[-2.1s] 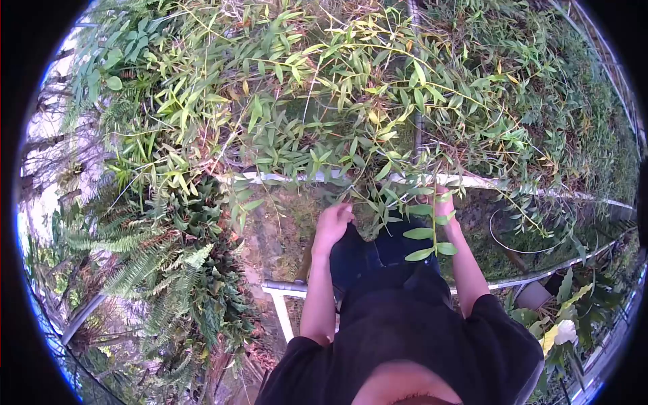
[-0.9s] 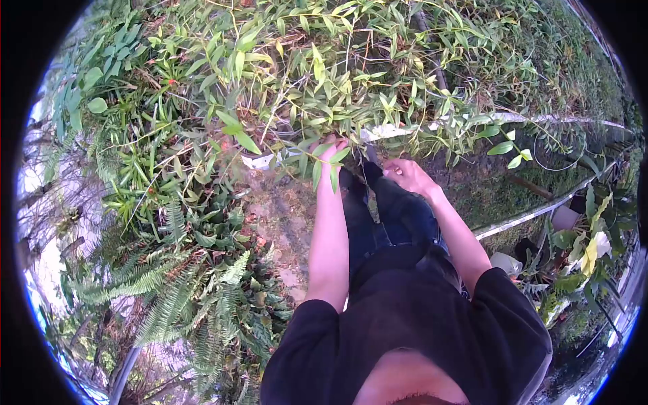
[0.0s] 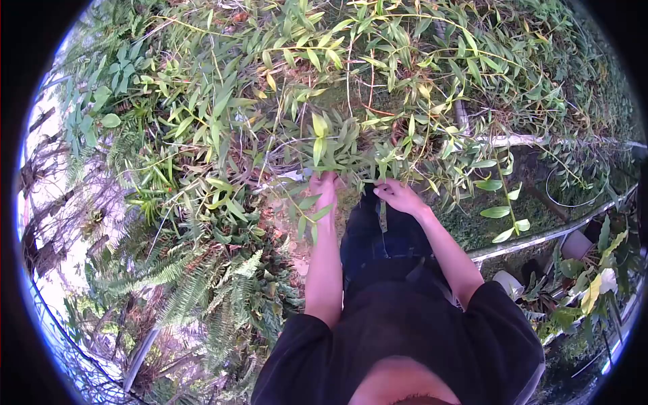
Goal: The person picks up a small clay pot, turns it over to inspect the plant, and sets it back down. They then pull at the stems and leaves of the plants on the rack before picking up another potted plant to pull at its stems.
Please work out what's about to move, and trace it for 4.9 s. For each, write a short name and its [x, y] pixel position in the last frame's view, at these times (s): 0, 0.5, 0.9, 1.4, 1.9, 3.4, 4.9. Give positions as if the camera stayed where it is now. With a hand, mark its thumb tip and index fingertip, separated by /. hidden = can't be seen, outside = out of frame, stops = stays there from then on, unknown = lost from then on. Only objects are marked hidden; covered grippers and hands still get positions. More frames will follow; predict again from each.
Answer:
left hand: [333, 170]/[327, 162] [323, 184]/[323, 172] [266, 197]/[268, 195] [253, 195]/[245, 182] [239, 187]/[243, 174] [181, 160]/[189, 148] [152, 78]/[160, 62]
right hand: [376, 191]/[378, 185] [355, 196]/[358, 196] [304, 205]/[309, 202] [267, 178]/[277, 170] [268, 178]/[279, 167] [224, 174]/[231, 161] [172, 101]/[192, 92]

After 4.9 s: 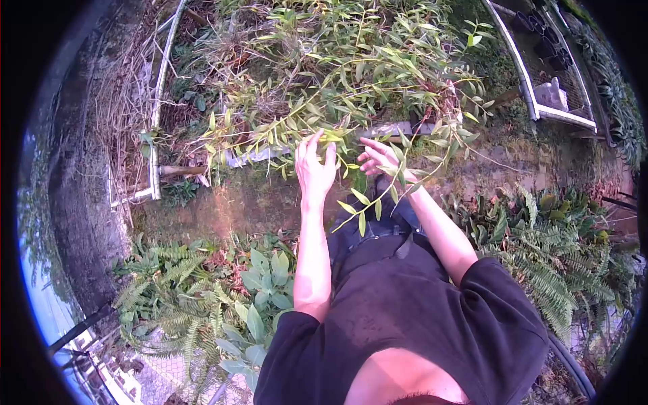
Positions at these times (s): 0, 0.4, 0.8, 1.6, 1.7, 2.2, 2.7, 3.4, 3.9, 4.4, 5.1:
left hand: [332, 146]/[319, 131] [303, 129]/[310, 121] [301, 146]/[306, 132] [256, 79]/[260, 82] [256, 68]/[260, 68] [275, 84]/[267, 84] [297, 94]/[299, 89] [330, 87]/[334, 74] [320, 96]/[323, 94] [298, 95]/[302, 95] [223, 116]/[228, 112]
right hand: [366, 149]/[362, 141] [383, 139]/[388, 133] [365, 144]/[368, 140] [342, 62]/[345, 58] [333, 68]/[336, 70] [349, 77]/[346, 79] [336, 66]/[340, 71] [406, 133]/[415, 138] [365, 96]/[373, 104] [326, 75]/[336, 86] [245, 115]/[252, 111]

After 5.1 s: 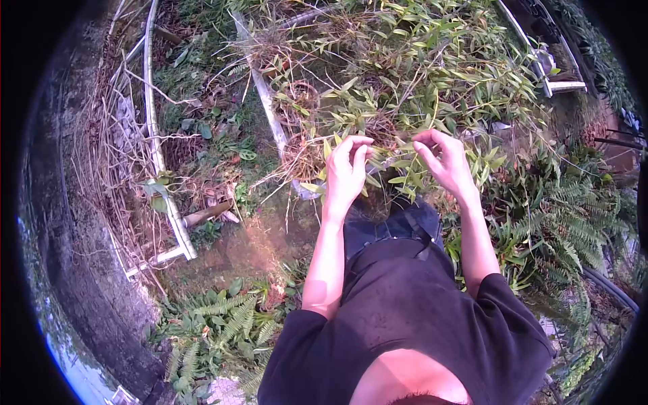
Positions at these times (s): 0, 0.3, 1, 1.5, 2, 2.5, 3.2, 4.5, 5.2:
small clay pot with short orchid: [301, 99] [301, 99] [301, 99] [301, 99] [301, 99] [301, 99] [247, 112] [253, 99] [244, 97]
left hand: [363, 147]/[368, 140] [305, 154]/[307, 173] [256, 177]/[255, 183] [208, 160]/[204, 163] [242, 120]/[246, 123] [274, 97]/[279, 91] [248, 78]/[259, 91] [232, 80]/[248, 83] [227, 81]/[241, 79]
right hand: [418, 147]/[418, 140] [368, 198]/[370, 189] [289, 190]/[294, 181] [216, 182]/[223, 179] [277, 123]/[291, 133] [290, 119]/[307, 131] [256, 137]/[257, 135] [227, 142]/[234, 137] [231, 115]/[236, 114]

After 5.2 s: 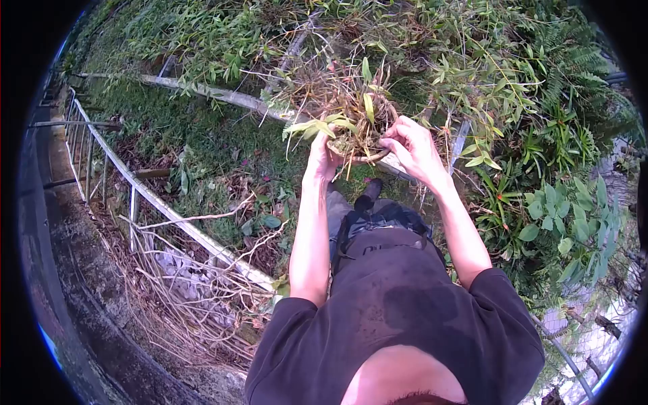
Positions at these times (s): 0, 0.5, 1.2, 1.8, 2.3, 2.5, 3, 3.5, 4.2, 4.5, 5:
small clay pot with short orchid: [359, 130] [361, 123] [367, 118] [374, 118] [376, 116] [376, 114] [375, 118] [369, 117] [373, 119] [376, 126] [375, 126]
left hand: [328, 125]/[333, 117] [329, 116]/[339, 113] [329, 108]/[339, 106] [358, 114]/[346, 103] [368, 118]/[342, 101] [369, 119]/[343, 102] [365, 118]/[341, 105] [354, 115]/[338, 105] [338, 121]/[348, 119] [345, 129]/[349, 114] [345, 120]/[352, 107]
right hand: [387, 143]/[389, 140] [382, 139]/[388, 114] [441, 138]/[444, 127] [373, 157]/[378, 145] [396, 139]/[397, 127] [394, 138]/[392, 128] [382, 135]/[387, 134] [406, 166]/[406, 165] [411, 136]/[413, 129] [413, 137]/[414, 135] [403, 137]/[406, 138]

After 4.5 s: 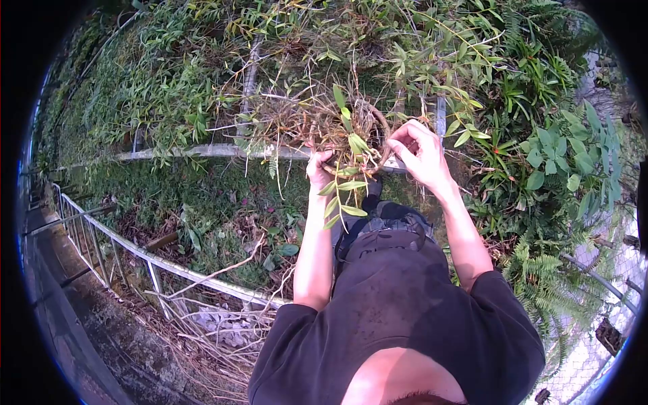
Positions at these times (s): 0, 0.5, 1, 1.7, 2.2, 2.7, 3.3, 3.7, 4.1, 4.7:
left hand: [326, 153]/[325, 135] [323, 144]/[325, 128] [321, 138]/[332, 136] [324, 149]/[330, 141] [327, 145]/[338, 143] [323, 149]/[335, 145] [323, 141]/[335, 142] [322, 144]/[327, 127] [319, 144]/[328, 133] [335, 136]/[336, 119]
right hand: [393, 144]/[394, 141] [384, 148]/[387, 147] [386, 158]/[386, 151] [381, 153]/[387, 152] [375, 158]/[375, 150] [373, 158]/[369, 150] [372, 157]/[372, 153] [402, 163]/[405, 158] [376, 154]/[383, 141] [373, 153]/[380, 135]

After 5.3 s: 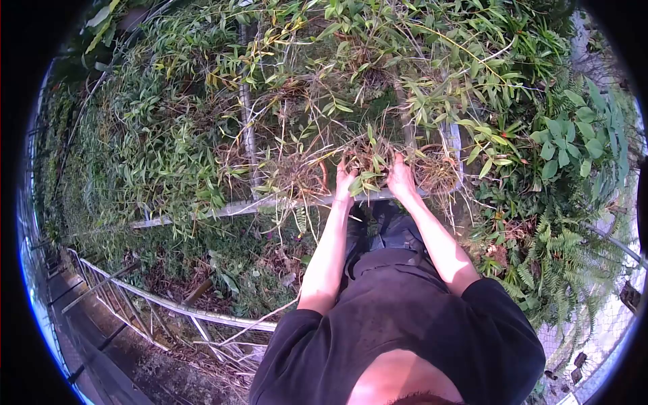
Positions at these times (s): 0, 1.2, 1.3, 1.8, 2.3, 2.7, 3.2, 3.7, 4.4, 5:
clay pot with tall leafy orchid: [373, 79] [363, 79] [361, 77] [356, 76] [361, 82] [359, 78] [362, 80] [363, 77] [358, 74] [355, 70]
left hand: [358, 171]/[353, 154] [346, 96]/[339, 96] [343, 93]/[339, 94] [329, 91]/[331, 91] [338, 92]/[341, 95] [342, 95]/[339, 92] [342, 97]/[340, 95] [340, 92]/[346, 94] [336, 89]/[340, 91] [349, 88]/[333, 80]
right hand: [391, 172]/[397, 155] [377, 85]/[383, 83] [375, 81]/[384, 78] [378, 80]/[376, 90] [381, 81]/[383, 88] [375, 90]/[378, 81] [395, 83]/[394, 82] [478, 83]/[491, 74] [429, 57]/[429, 62] [354, 75]/[370, 66]

